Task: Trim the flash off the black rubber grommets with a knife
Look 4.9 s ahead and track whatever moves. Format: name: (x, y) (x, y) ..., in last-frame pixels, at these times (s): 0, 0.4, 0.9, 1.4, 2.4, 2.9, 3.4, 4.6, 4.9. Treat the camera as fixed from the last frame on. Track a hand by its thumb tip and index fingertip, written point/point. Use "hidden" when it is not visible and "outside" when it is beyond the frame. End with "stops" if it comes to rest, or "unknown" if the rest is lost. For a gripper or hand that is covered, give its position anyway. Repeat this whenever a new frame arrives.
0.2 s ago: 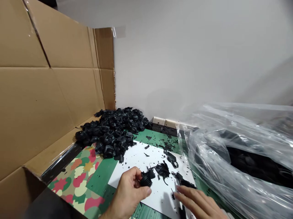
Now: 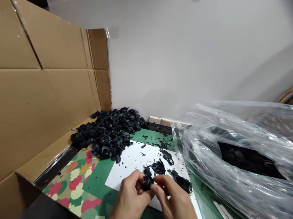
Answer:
black rubber grommet: (147, 182) (147, 179) (160, 191) (145, 166) (149, 174) (140, 167) (138, 168) (138, 170) (145, 175)
left hand: (150, 189)/(145, 188) (148, 185)/(148, 187) (163, 190)/(159, 197) (146, 165)/(145, 174) (148, 164)/(152, 168) (138, 158)/(141, 157) (133, 157)/(144, 162) (132, 159)/(145, 165) (140, 165)/(147, 165)

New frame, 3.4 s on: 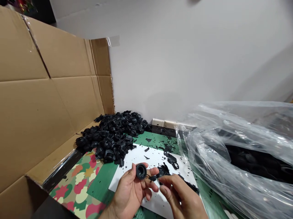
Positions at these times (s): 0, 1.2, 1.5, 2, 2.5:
black rubber grommet: (141, 172) (141, 174) (148, 179) (151, 182) (153, 183)
left hand: (136, 160)/(147, 165) (134, 162)/(148, 169) (142, 168)/(150, 169) (147, 176)/(150, 183) (145, 176)/(151, 189)

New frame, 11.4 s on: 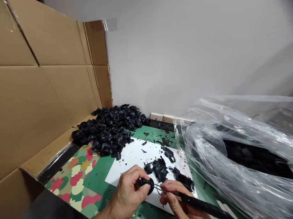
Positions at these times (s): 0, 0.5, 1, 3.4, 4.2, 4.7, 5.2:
black rubber grommet: (147, 186) (148, 184) (148, 184) (148, 188) (149, 184) (151, 184) (155, 184)
left hand: (146, 185)/(150, 183) (146, 186)/(150, 181) (149, 187)/(149, 179) (151, 194)/(156, 188) (151, 188)/(148, 179) (152, 190)/(151, 177) (152, 184)/(153, 179)

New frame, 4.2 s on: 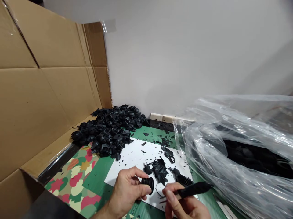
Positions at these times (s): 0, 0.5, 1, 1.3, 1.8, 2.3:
black rubber grommet: (148, 185) (150, 185) (154, 185) (152, 184) (149, 182) (149, 182)
black-handled trimming knife: hidden hidden (173, 182) (165, 183) (169, 182) (169, 182)
left hand: (150, 189)/(148, 180) (151, 190)/(150, 178) (151, 185)/(152, 180) (152, 195)/(155, 179) (152, 192)/(155, 174) (149, 186)/(153, 178)

